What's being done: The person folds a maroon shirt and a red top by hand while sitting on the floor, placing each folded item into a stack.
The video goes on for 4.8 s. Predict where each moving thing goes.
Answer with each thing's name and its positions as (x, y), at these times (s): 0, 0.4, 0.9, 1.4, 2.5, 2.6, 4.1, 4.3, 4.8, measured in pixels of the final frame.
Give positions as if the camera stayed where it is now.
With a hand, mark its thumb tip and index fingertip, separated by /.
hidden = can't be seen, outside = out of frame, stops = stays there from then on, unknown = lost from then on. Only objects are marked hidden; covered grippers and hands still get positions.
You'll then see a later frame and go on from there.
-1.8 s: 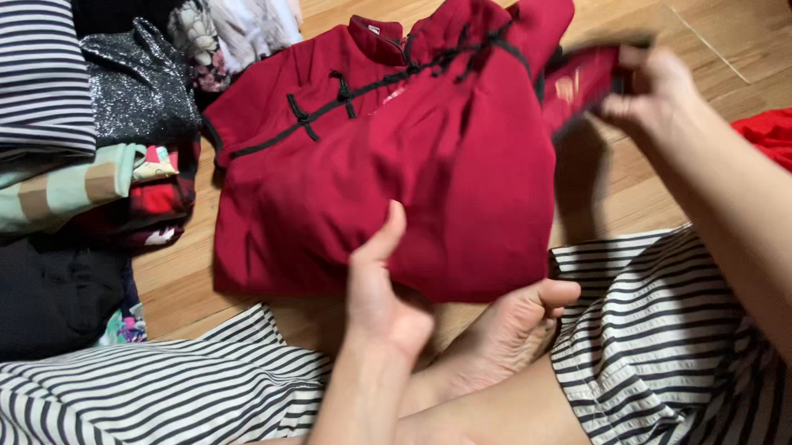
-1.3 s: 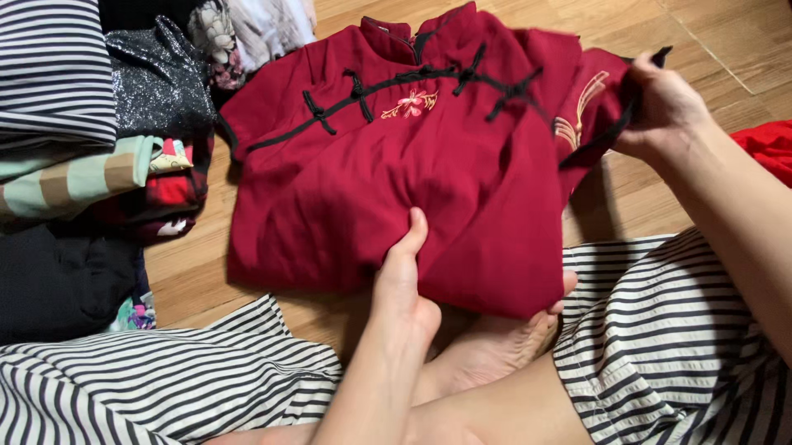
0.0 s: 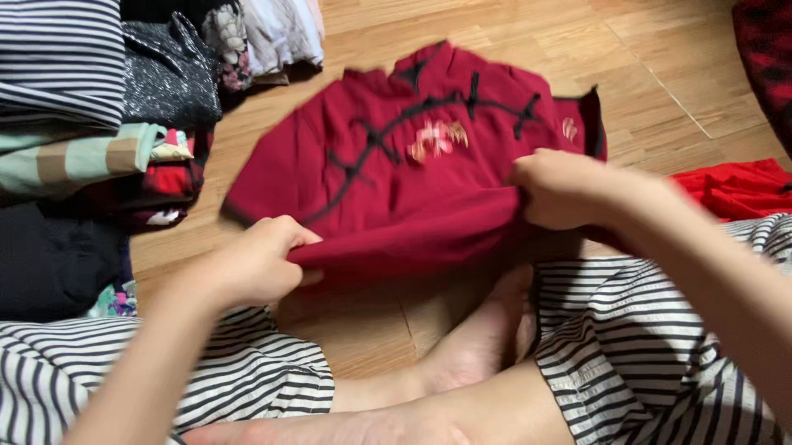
maroon shirt with black trim: (415, 173) (446, 201) (423, 189) (414, 184) (407, 186) (393, 198) (437, 173) (432, 175) (439, 175)
left hand: (298, 283)/(319, 273) (289, 175)/(285, 131) (445, 218)/(417, 160) (454, 233)/(448, 169) (470, 257)/(523, 184) (447, 250)/(486, 174) (311, 258)/(304, 303) (306, 260)/(316, 275) (302, 261)/(297, 252)
right hand: (536, 210)/(529, 207) (535, 134)/(530, 145) (442, 171)/(441, 129) (455, 165)/(463, 130) (478, 189)/(466, 182) (477, 194)/(465, 189) (383, 280)/(382, 191) (387, 269)/(376, 196) (340, 254)/(394, 184)

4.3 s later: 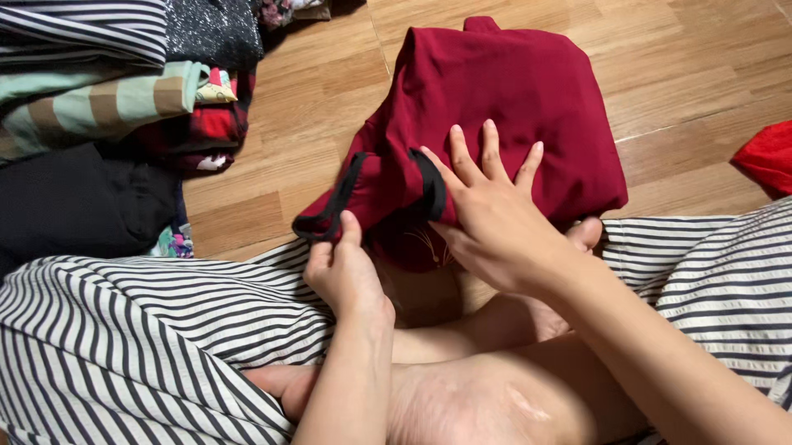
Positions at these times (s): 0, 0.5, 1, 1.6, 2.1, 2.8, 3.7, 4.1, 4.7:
maroon shirt with black trim: (489, 130) (496, 129) (493, 117) (511, 119) (513, 132) (520, 131) (509, 127) (531, 106) (520, 106)
left hand: (349, 218)/(359, 234) (345, 219)/(340, 210) (395, 168)/(391, 148) (518, 201)/(523, 144) (397, 254)/(349, 254) (406, 225)/(403, 247) (438, 166)/(443, 156) (516, 203)/(515, 151) (457, 127)/(475, 138)
right hand: (433, 231)/(425, 152) (384, 213)/(445, 139) (505, 127)/(500, 112) (484, 149)/(472, 119) (446, 190)/(463, 149) (567, 91)/(582, 72) (515, 135)/(549, 164) (513, 139)/(518, 94) (493, 114)/(476, 121)

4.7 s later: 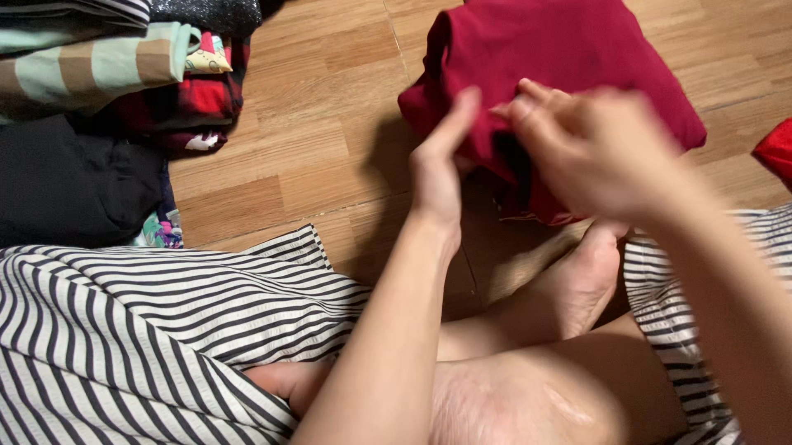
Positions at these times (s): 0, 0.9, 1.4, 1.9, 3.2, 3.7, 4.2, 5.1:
maroon shirt with black trim: (551, 93) (432, 174) (409, 188) (425, 178) (441, 187) (433, 191) (425, 194) (434, 188)
left hand: (480, 114)/(495, 126) (298, 116)/(298, 129) (280, 165)/(262, 163) (486, 136)/(427, 68) (502, 210)/(415, 130) (502, 207)/(413, 130) (310, 166)/(283, 178) (322, 199)/(312, 244)
right hand: (524, 101)/(498, 108) (463, 161)/(531, 73) (438, 186)/(431, 97) (516, 105)/(516, 80) (507, 58)/(529, 98) (411, 101)/(442, 95) (395, 85)/(424, 99) (497, 178)/(555, 112)

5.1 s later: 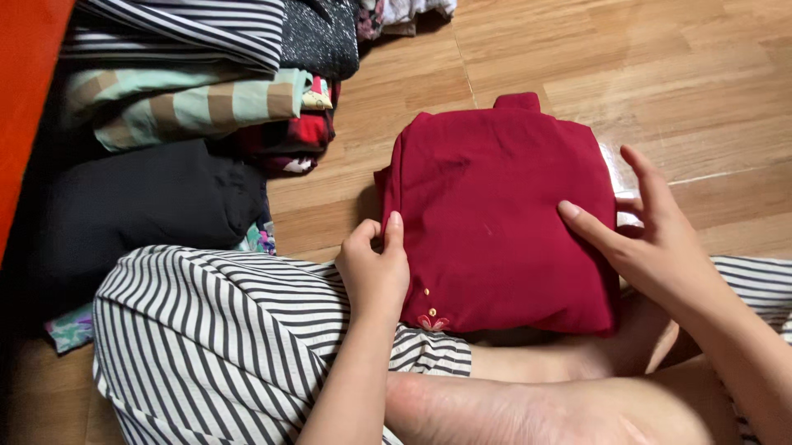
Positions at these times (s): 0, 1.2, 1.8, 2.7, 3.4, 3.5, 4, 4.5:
left hand: (393, 220)/(383, 260) (398, 222)/(396, 250) (399, 222)/(397, 251) (486, 103)/(457, 94) (479, 165)/(492, 130) (489, 159)/(499, 147) (451, 141)/(444, 143) (353, 194)/(352, 195)
right hand: (567, 212)/(621, 153) (504, 157)/(515, 111) (508, 228)/(534, 156) (521, 105)/(535, 108) (520, 113)/(528, 105) (520, 105)/(528, 87) (537, 122)/(539, 128) (526, 157)/(505, 152)

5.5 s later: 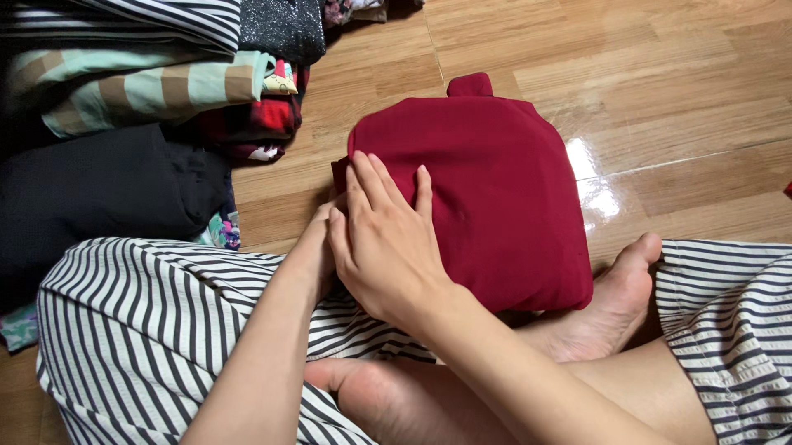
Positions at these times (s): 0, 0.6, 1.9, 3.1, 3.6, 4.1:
maroon shirt with black trim: (468, 204) (464, 207) (453, 212) (466, 207) (461, 196) (448, 206)
left hand: (337, 200)/(367, 188) (368, 199)/(343, 226) (375, 169)/(372, 120) (431, 197)/(412, 147) (398, 156)/(393, 131) (336, 125)/(313, 156)
right hand: (332, 219)/(346, 168) (491, 170)/(474, 145) (433, 191)/(430, 143) (456, 210)/(458, 143) (466, 209)/(462, 146) (470, 209)/(461, 150)

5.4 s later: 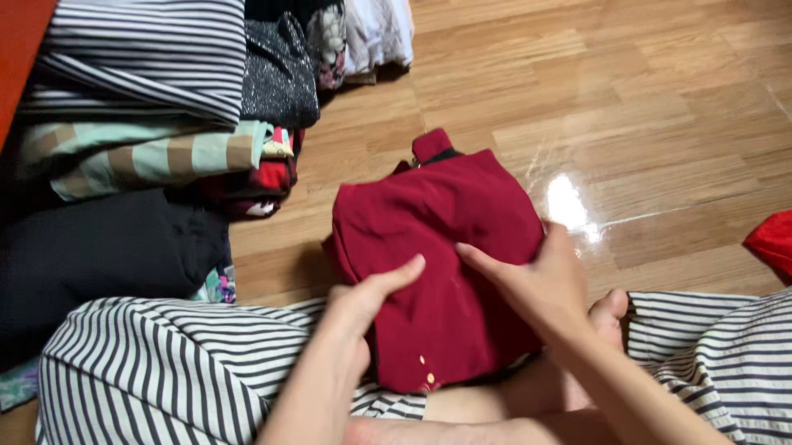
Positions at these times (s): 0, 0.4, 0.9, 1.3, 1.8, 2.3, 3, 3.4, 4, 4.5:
maroon shirt with black trim: (439, 266) (388, 262) (129, 233) (103, 218) (97, 204) (119, 218) stops
bright red top: (771, 242) (771, 242) (771, 242) (771, 242) (771, 242) (771, 242) (771, 242) (771, 242) outside (651, 168)
left hand: (427, 268)/(409, 274) (363, 263)/(350, 245) (83, 239)/(118, 231) (31, 236)/(80, 228) (49, 233)/outside (259, 299)/(147, 283) (220, 230)/(138, 174) (568, 277)/(560, 275) (613, 183)/(584, 191) (500, 172)/(483, 185)
right hand: (465, 257)/(537, 218) (448, 260)/(463, 230) (154, 189)/(201, 109) (325, 267)/(330, 226) (387, 304)/(383, 285) (404, 295)/(400, 290) (429, 315)/(421, 318) (617, 290)/(618, 293) (766, 163)/(769, 157) (360, 212)/(359, 193)

